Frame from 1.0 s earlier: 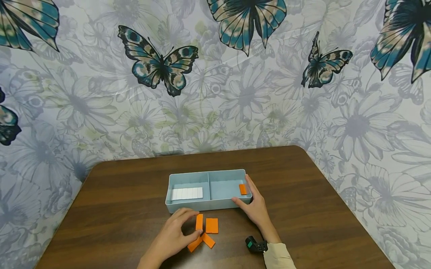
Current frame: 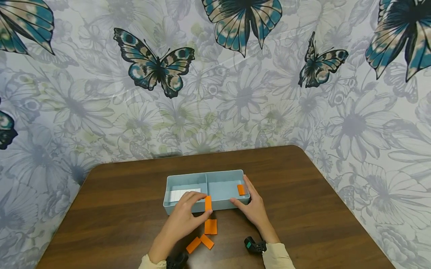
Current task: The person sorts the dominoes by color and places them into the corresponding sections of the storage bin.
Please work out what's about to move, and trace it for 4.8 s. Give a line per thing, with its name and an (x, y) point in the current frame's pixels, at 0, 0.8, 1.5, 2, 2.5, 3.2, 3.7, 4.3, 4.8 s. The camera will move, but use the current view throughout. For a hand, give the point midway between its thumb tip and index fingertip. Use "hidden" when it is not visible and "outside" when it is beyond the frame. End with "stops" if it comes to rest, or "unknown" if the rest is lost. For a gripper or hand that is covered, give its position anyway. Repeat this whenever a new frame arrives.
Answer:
orange domino: (208, 203) (214, 195) (219, 191) (225, 190) (228, 188) (232, 187) (233, 187) (234, 189) (235, 190)
left hand: (209, 207) (215, 197) (220, 193) (225, 193) (228, 191) (233, 189) (233, 190) (234, 192) (235, 193)

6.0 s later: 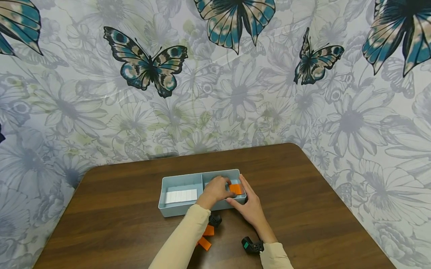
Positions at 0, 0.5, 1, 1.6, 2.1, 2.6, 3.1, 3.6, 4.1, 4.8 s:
left hand: (233, 192) (232, 186) (230, 183) (225, 185) (217, 194) (213, 208) (204, 223) (198, 235) (198, 242) (204, 247)

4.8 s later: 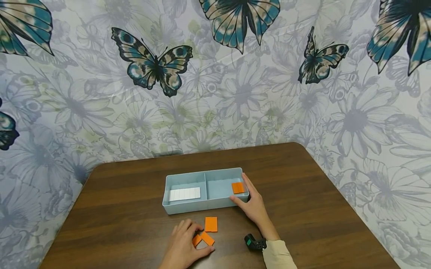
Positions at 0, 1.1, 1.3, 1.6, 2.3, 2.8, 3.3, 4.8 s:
orange domino: (207, 238) (203, 232) (203, 229) (202, 223) (207, 211) (212, 202) (213, 196) (222, 187)
left hand: (208, 243) (203, 236) (203, 233) (202, 226) (208, 214) (212, 206) (213, 198) (222, 189)

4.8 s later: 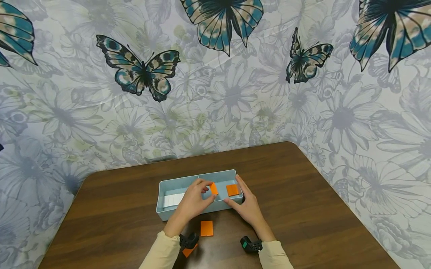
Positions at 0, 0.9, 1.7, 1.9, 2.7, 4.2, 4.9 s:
orange domino: (214, 189) (217, 188) (222, 188) (224, 188) (225, 190) stops
left hand: (214, 192) (218, 190) (222, 190) (224, 191) (223, 194) (224, 193) (226, 188)

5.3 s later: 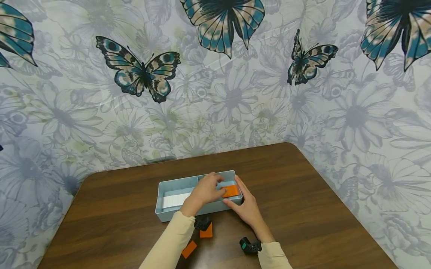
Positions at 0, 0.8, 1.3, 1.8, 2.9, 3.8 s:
left hand: (225, 187) (219, 188) (213, 196) (206, 207) (196, 230) (195, 244)

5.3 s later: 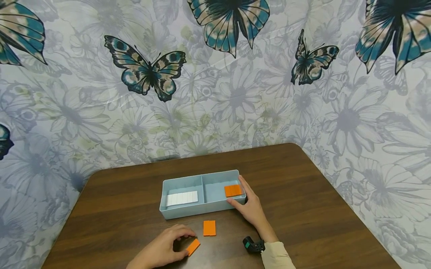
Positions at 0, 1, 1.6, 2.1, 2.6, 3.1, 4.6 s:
orange domino: (193, 247) (196, 243) (196, 241) (196, 241) (197, 239) (200, 232) (205, 205)
left hand: (192, 246) (200, 246) (198, 245) (197, 244) (198, 242) (201, 234) (206, 209)

